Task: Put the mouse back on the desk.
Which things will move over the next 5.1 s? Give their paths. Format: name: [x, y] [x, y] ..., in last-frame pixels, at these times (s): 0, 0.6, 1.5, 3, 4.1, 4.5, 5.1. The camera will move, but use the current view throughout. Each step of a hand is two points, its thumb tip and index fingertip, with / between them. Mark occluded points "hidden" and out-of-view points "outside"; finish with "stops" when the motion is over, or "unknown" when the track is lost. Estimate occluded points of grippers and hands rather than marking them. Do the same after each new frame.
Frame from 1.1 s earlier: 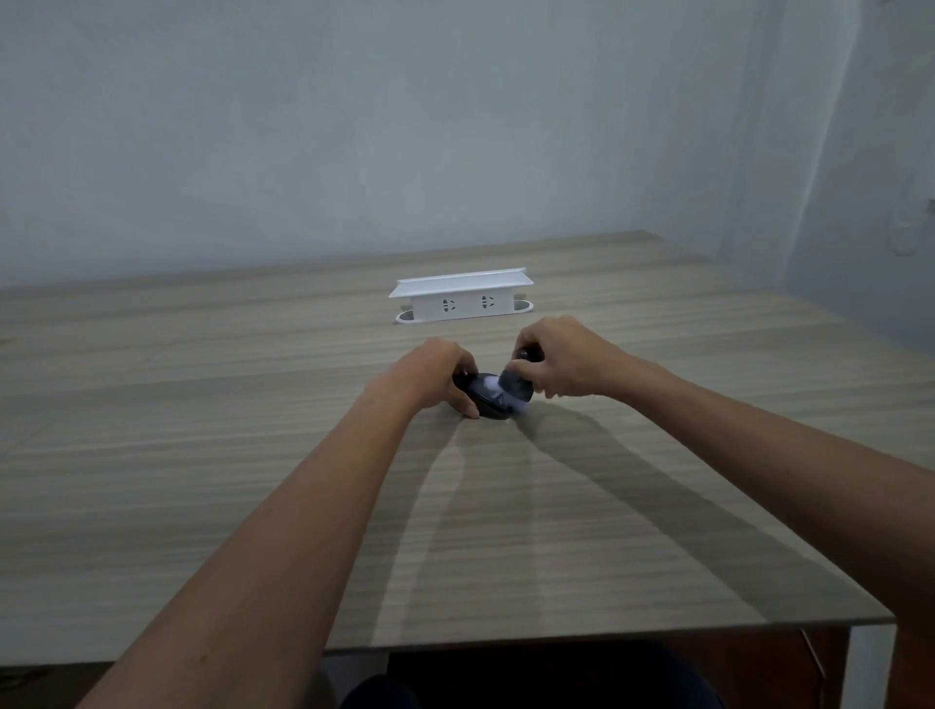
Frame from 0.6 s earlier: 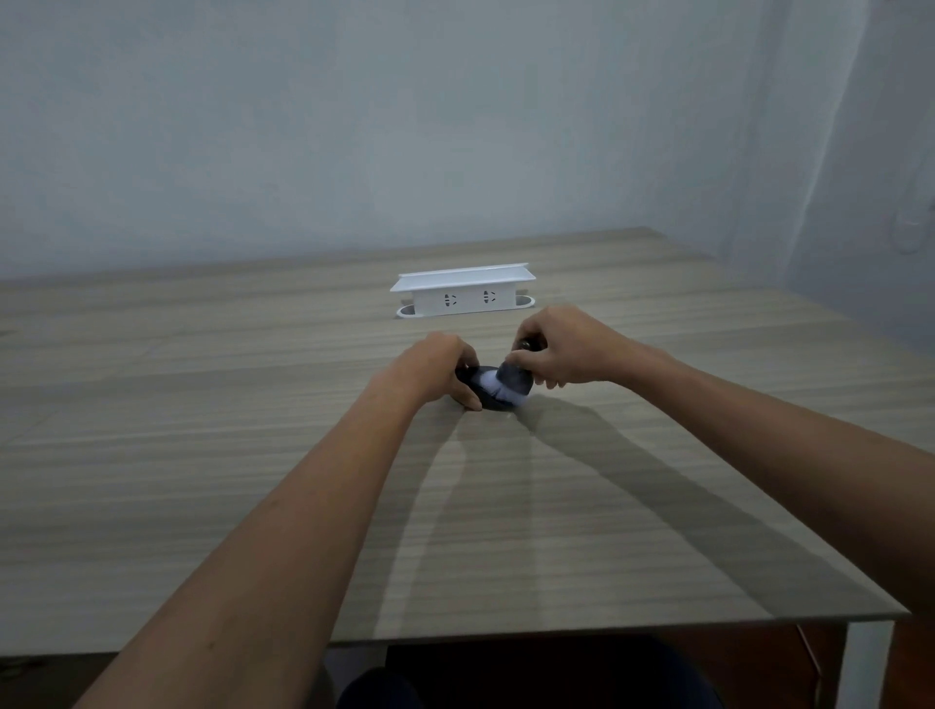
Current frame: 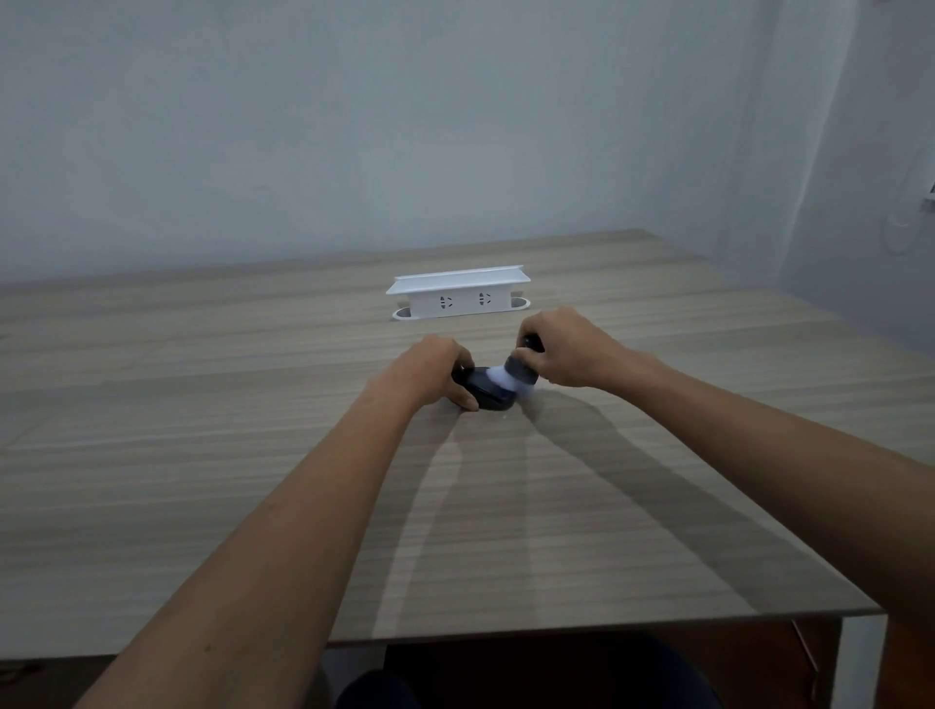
dark brush with pale purple bristles: [520, 367] [516, 371] [510, 360] [505, 370] [491, 387] [514, 368] [548, 372]
left hand: [474, 408]/[466, 375] [474, 406]/[468, 373] [455, 408]/[459, 376] [464, 394]/[459, 390] stops
right hand: [521, 349]/[529, 355] [517, 350]/[524, 361] [519, 343]/[525, 357] [510, 353]/[520, 363] [503, 383]/[501, 405] [528, 359]/[529, 375] [563, 377]/[543, 369]

